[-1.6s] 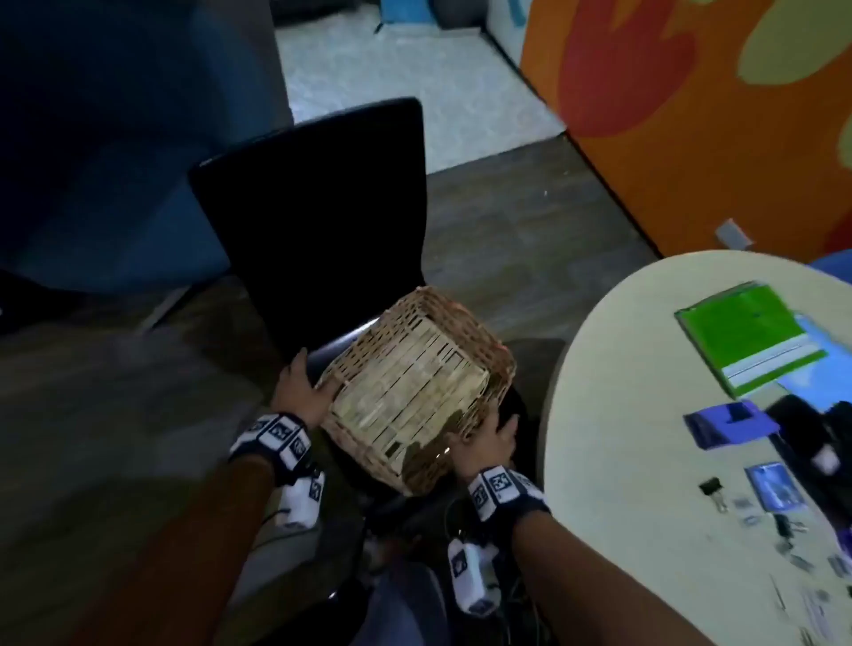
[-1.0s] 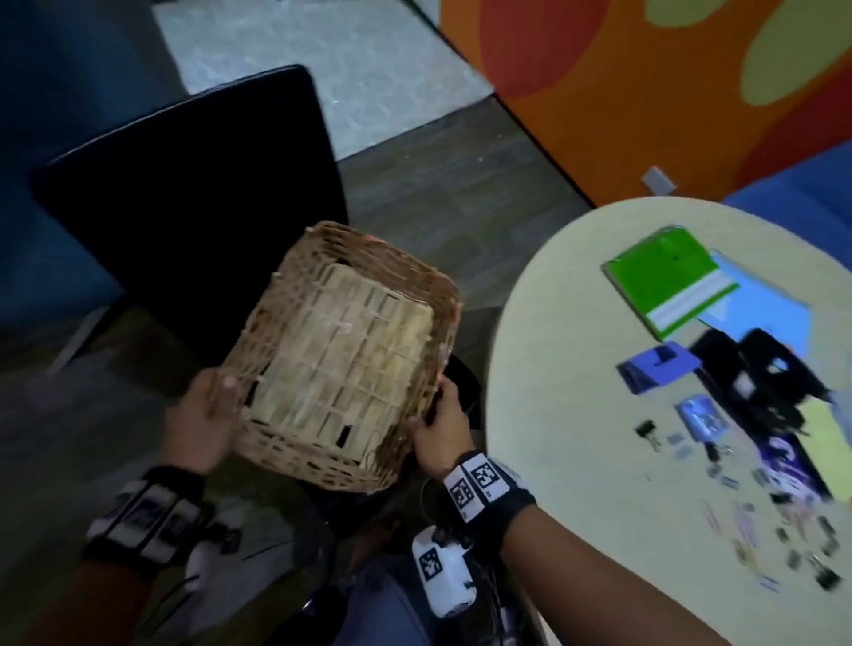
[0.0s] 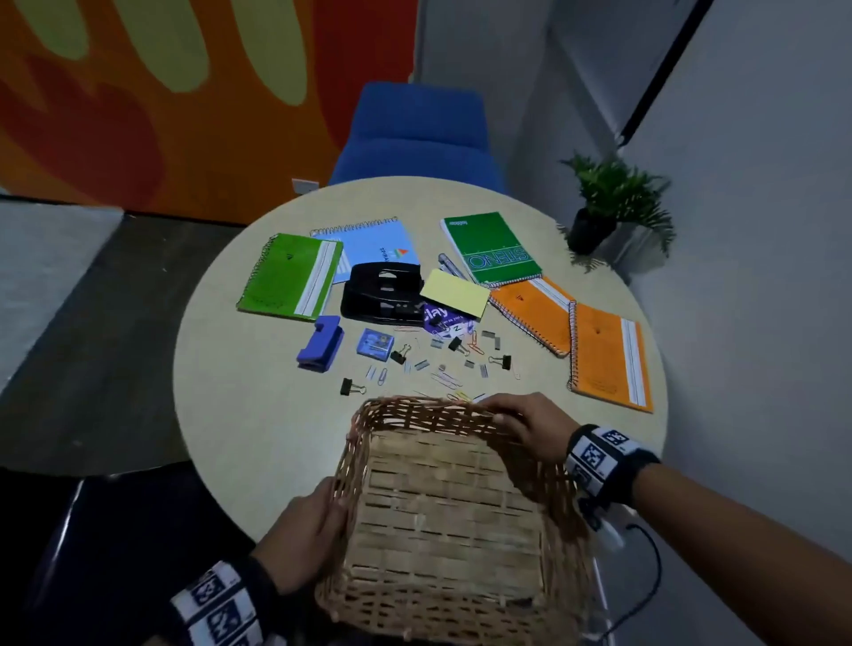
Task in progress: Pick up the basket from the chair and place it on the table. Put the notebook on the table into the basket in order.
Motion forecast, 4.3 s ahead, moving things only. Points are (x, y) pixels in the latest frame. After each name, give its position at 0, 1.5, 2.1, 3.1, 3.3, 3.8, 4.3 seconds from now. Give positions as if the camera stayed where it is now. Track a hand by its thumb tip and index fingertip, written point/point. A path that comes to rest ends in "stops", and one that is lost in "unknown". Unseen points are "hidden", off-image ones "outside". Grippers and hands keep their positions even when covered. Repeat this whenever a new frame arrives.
wicker basket: (453, 517) (444, 479) stops
orange spiral notebook: (608, 356) (611, 356) (524, 399) (481, 506) (502, 483) stops
orange spiral notebook: (535, 312) (535, 312) (535, 312) (535, 312) (535, 312) (545, 316) (560, 330)
left hand: (348, 495)/(355, 493) (583, 354)/(590, 350) (490, 395)/(501, 378) (474, 534)/(456, 518) (490, 449)/(490, 430) (558, 306)/(555, 315) (565, 334)/(565, 335)
right hand: (495, 415)/(476, 406) (637, 381)/(647, 392) (594, 389)/(585, 360) (503, 562)/(510, 543) (536, 461)/(525, 428) (582, 320)/(600, 303) (590, 346)/(596, 346)

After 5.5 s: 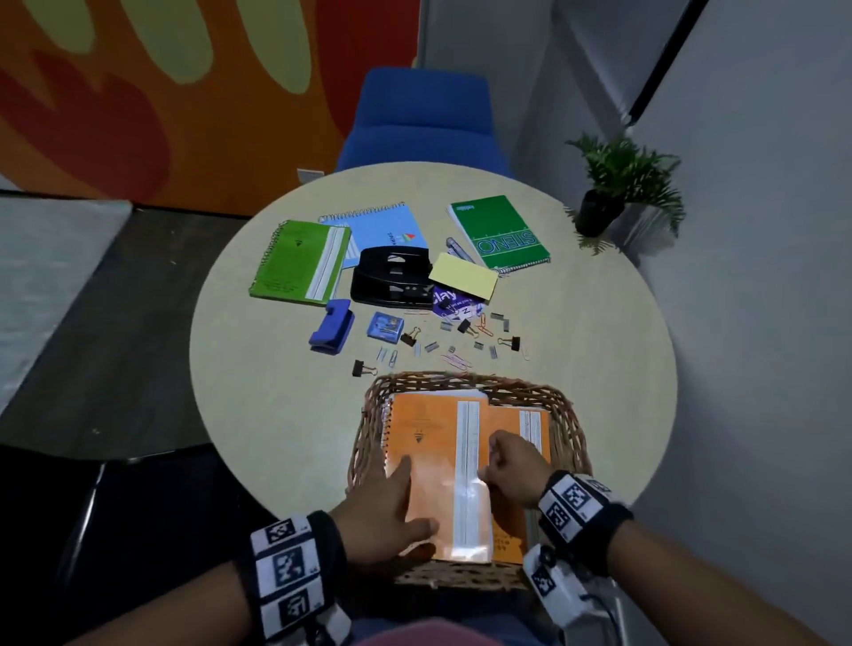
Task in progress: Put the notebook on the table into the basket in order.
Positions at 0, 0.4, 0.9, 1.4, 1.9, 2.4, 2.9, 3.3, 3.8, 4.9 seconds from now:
orange spiral notebook: (437, 473) (436, 472) (423, 456) stops
dark green steno pad: (498, 233) (498, 233) (498, 233) (501, 231) (524, 240) (533, 284) (502, 471) (499, 473) (510, 474) (510, 474)
lime green spiral notebook: (301, 261) (301, 261) (301, 261) (301, 261) (301, 261) (301, 261) (301, 261) (301, 261) (301, 261) (320, 271)
left hand: (441, 522)/(419, 445) (445, 545)/(439, 536) (490, 340)/(497, 341) (514, 225)/(502, 235) (516, 231)/(501, 246) (494, 296)/(480, 272) (468, 478)/(458, 407) (464, 492)/(449, 415) (348, 320)/(349, 318) (271, 270)/(262, 231)
right hand: (482, 471)/(491, 459) (472, 473)/(488, 467) (532, 339)/(544, 352) (543, 253)/(543, 238) (565, 255)/(560, 253) (575, 346)/(574, 305) (548, 489)/(552, 418) (509, 510)/(501, 443) (468, 399)/(463, 377) (346, 248)/(343, 246)

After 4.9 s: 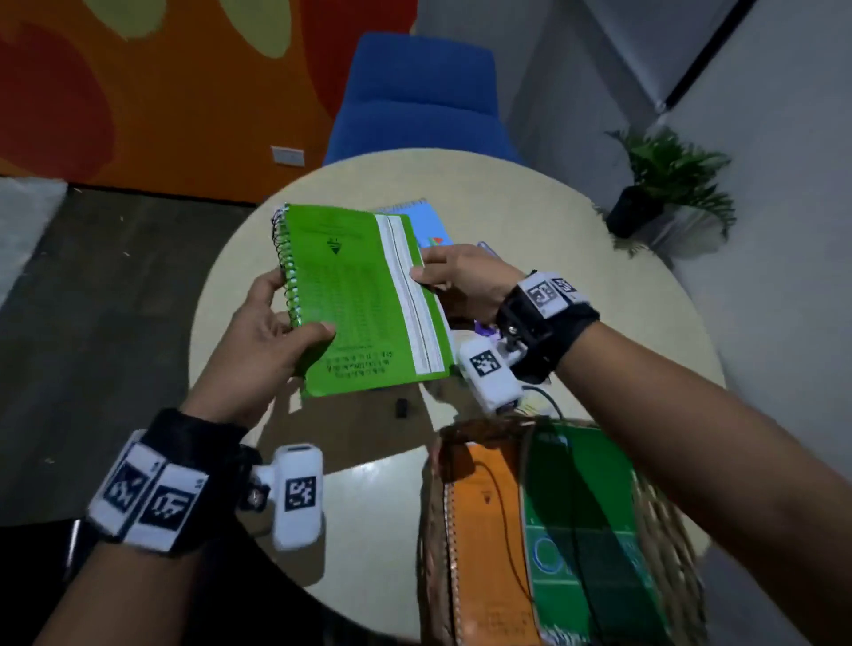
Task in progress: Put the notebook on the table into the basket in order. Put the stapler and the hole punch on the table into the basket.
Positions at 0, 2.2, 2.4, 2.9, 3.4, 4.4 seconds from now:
lime green spiral notebook: (362, 300) hidden hidden (483, 536) stops
light blue spiral notebook: (423, 224) (406, 230) (402, 230) (521, 149) (649, 520) (613, 554)
left hand: (330, 320)/(313, 267) (363, 241)/(351, 257) (358, 256)/(356, 254) (471, 115)/(490, 102) (599, 411)/(601, 390) (571, 572)/(556, 534)
right hand: (406, 277)/(403, 275) (452, 237)/(459, 234) (453, 233)/(461, 232) (558, 165)/(562, 115) (671, 486)/(667, 445) (632, 587)/(633, 573)

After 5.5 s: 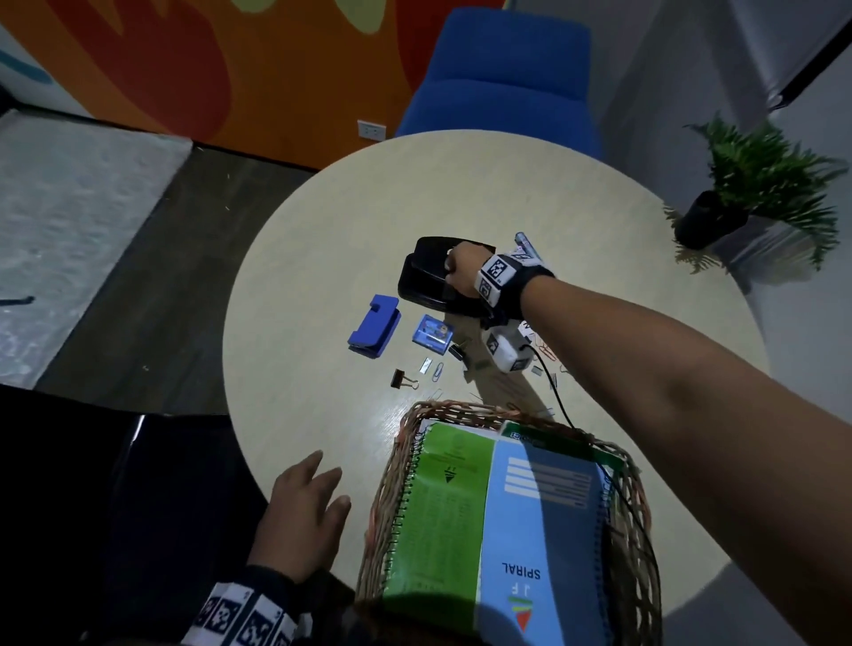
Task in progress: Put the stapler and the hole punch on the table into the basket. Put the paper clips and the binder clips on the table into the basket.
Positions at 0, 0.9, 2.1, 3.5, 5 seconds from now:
black hole punch: (439, 276) (445, 483) (452, 474) stops
dark blue stapler: (374, 326) (380, 321) (449, 613) (431, 570) (431, 570)
black binder clip: (399, 380) (399, 380) (399, 380) (399, 380) (558, 537)
left hand: (347, 497)/(341, 469) (379, 332)/(366, 319) (422, 636)/(416, 605) (372, 422)/(374, 412) (528, 528)/(541, 520)
right hand: (455, 286)/(462, 277) (444, 470)/(453, 478) (563, 525)/(558, 513) (424, 354)/(416, 307) (587, 379)/(580, 365)

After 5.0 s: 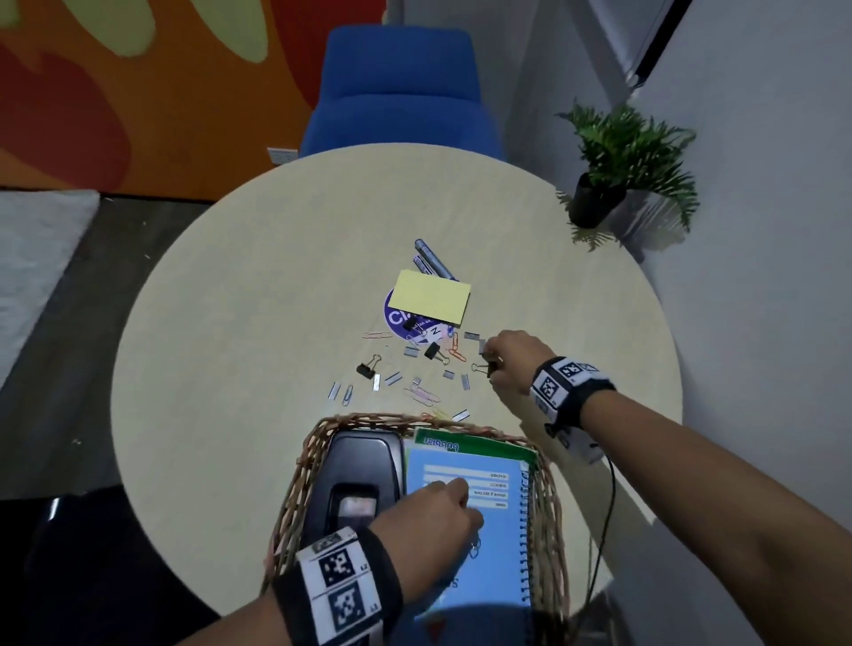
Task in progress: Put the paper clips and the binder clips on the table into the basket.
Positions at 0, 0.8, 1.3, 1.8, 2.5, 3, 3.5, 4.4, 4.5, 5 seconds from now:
black binder clip: (473, 543) (442, 543) stops
black binder clip: (491, 365) (465, 515) (469, 534) stops
black binder clip: (367, 369) (380, 361) (390, 354) (472, 535) (458, 580) stops
small silver clip: (473, 336) (473, 336) (473, 336) (470, 336) hidden hidden (488, 530) stops
small silver clip: (333, 392) (333, 392) (333, 392) (333, 392) (333, 392) (335, 389) (441, 486) (476, 504) stops
left hand: (436, 542)/(452, 530) (378, 385)/(361, 370) (401, 367)/(397, 353) (460, 521)/(470, 503) (326, 397)/(334, 379) (324, 390)/(330, 387) (439, 466)/(443, 467) (329, 430)/(354, 423) (332, 431)/(349, 426) (345, 413)/(339, 413)
right hand: (496, 374)/(489, 361) (494, 531)/(483, 523) (487, 335)/(488, 320) (468, 335)/(476, 332) (496, 530)/(501, 523) (474, 398)/(464, 391) (463, 406)/(468, 401) (465, 411)/(459, 413) (458, 410)/(441, 413) (437, 408)/(428, 411)

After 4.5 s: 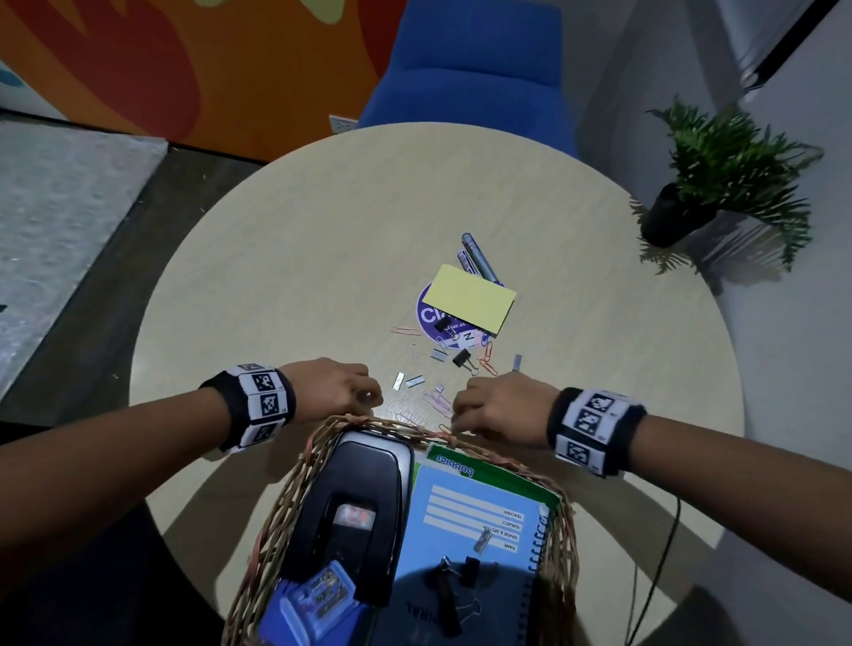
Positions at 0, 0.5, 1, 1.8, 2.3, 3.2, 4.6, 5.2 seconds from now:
pink paper clip: hidden hidden (333, 377) hidden hidden hidden (435, 548) (435, 548)
yellow paper clip: (459, 428) (459, 428) (459, 428) (459, 428) (476, 444) (514, 478) (463, 546) (463, 546)
left hand: (343, 426)/(361, 424) (358, 410)/(352, 408) (311, 378)/(304, 384) (385, 408)/(382, 395) (395, 413)/(397, 415) (456, 512)/(449, 508) (368, 357)/(366, 353) (430, 481)/(440, 486)
right hand: (480, 430)/(461, 429) (457, 422)/(446, 423) (456, 406)/(453, 406) (502, 460)/(495, 461) (465, 427)/(456, 428) (529, 479)/(513, 477) (546, 407)/(538, 411) (541, 415)/(530, 410)

